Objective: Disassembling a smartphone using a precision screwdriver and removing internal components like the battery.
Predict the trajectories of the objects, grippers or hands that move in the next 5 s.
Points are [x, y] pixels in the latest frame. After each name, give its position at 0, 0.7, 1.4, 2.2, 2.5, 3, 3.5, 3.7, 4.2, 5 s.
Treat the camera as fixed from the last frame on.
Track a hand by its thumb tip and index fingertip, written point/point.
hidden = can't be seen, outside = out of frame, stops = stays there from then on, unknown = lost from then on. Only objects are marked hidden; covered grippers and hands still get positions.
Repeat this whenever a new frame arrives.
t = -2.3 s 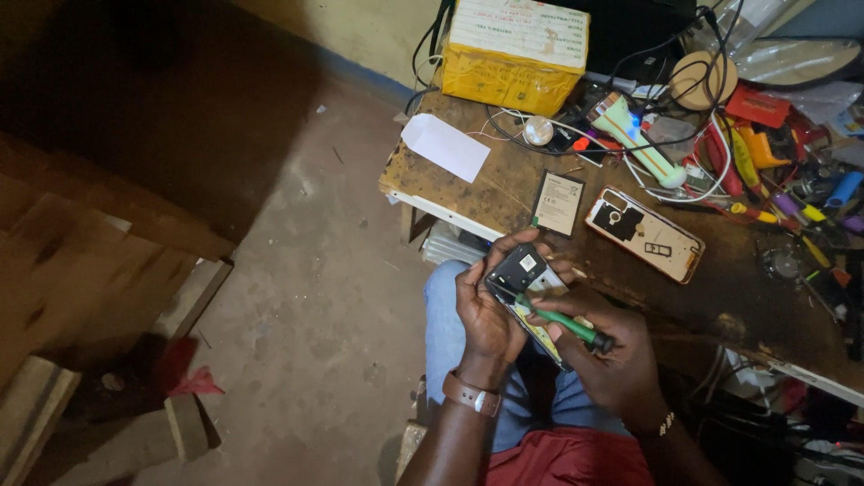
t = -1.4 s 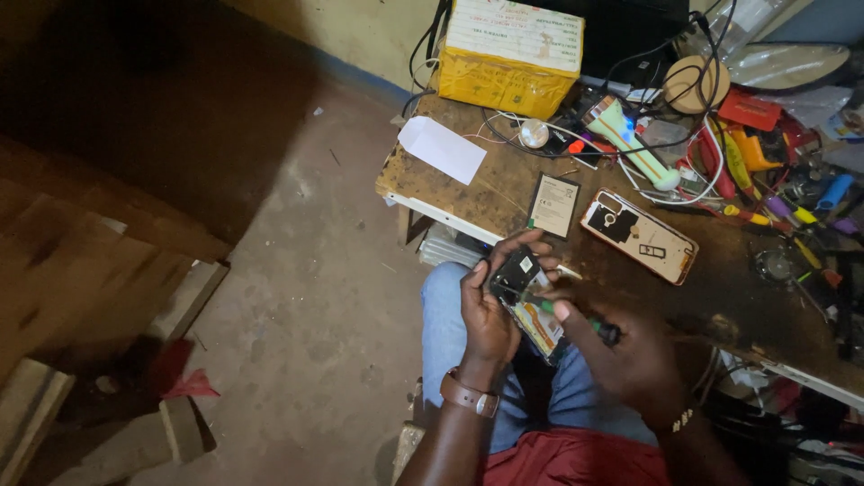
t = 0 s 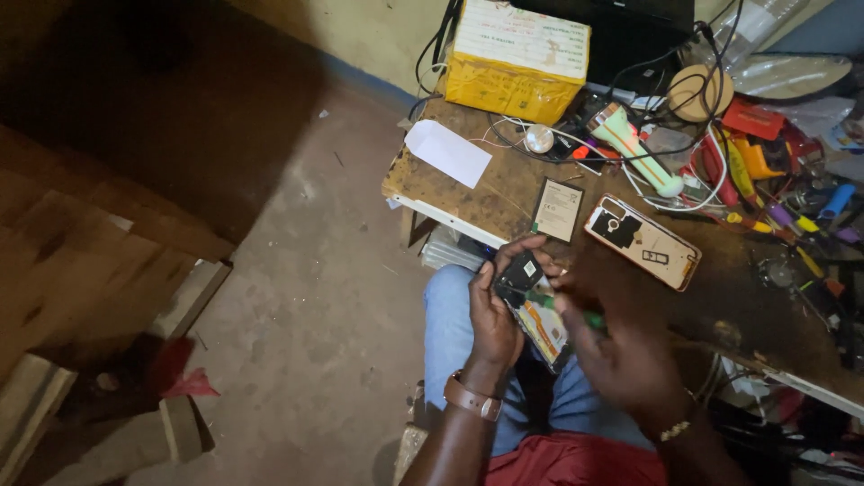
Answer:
opened smartphone without back cover: [536, 309] [535, 310] [562, 295] [608, 283] [603, 281] [509, 225] [479, 220] [468, 218] [474, 218] [519, 218]
green precision screwdriver: [574, 312] [576, 311] [632, 323] [709, 256] [702, 251] [684, 235] [645, 215] [674, 230] [669, 243] [632, 274]
left hand: [490, 263]/[539, 242] [494, 262]/[541, 244] [470, 249]/[510, 229] [578, 323]/[594, 299] [573, 321]/[586, 294] [522, 260]/[520, 249] [491, 251]/[492, 241] [483, 249]/[485, 239] [488, 249]/[490, 236] [526, 258]/[525, 238]
right hand: [553, 314]/[556, 301] [552, 316]/[551, 291] [607, 339]/[607, 337] [673, 266]/[670, 239] [665, 264]/[664, 239] [686, 249]/[688, 220] [647, 219]/[637, 215] [703, 221]/[686, 220] [668, 245]/[662, 239] [641, 267]/[648, 329]

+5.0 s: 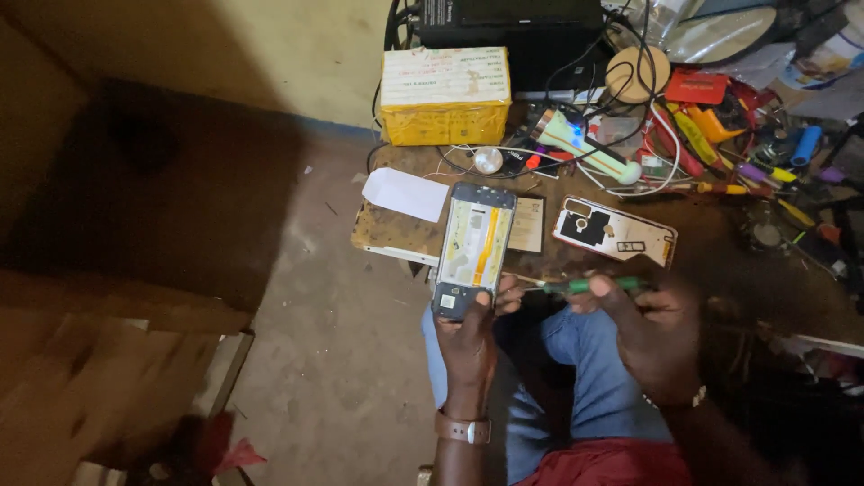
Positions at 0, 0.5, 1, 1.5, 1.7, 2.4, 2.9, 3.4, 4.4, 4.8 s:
green precision screwdriver: [589, 285] [565, 284] [561, 284] [565, 291] [564, 291] [558, 294] [549, 307] [540, 302] [536, 298] [537, 294]
right hand: [595, 276]/[617, 336] [564, 282]/[558, 275] [554, 284]/[549, 283] [556, 289]/[552, 283] [552, 291]/[549, 284] [546, 292]/[543, 290] [537, 304]/[543, 301] [523, 306]/[527, 292] [522, 299]/[523, 280] [526, 290]/[524, 281]

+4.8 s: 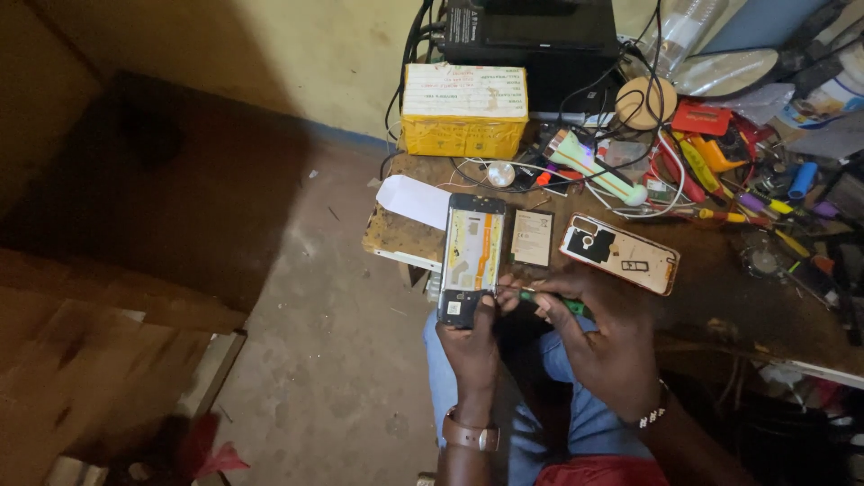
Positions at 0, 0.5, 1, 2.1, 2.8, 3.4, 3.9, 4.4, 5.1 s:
green precision screwdriver: [553, 302] [551, 309] [545, 310] [552, 311] [564, 305] [559, 309] [557, 306] [556, 303] [551, 325]
left hand: [489, 294]/[491, 282] [484, 294]/[480, 272] [484, 297]/[480, 276] [480, 293]/[466, 267] [482, 290]/[500, 263] [472, 290]/[499, 261] [470, 290]/[499, 262] [476, 288]/[493, 256] [487, 294]/[467, 262]
right hand: [543, 298]/[541, 289] [540, 312]/[540, 294] [532, 315]/[533, 297] [542, 320]/[539, 296] [556, 303]/[549, 290] [550, 316]/[541, 292] [548, 305]/[540, 291] [552, 311]/[543, 295] [543, 328]/[534, 309]

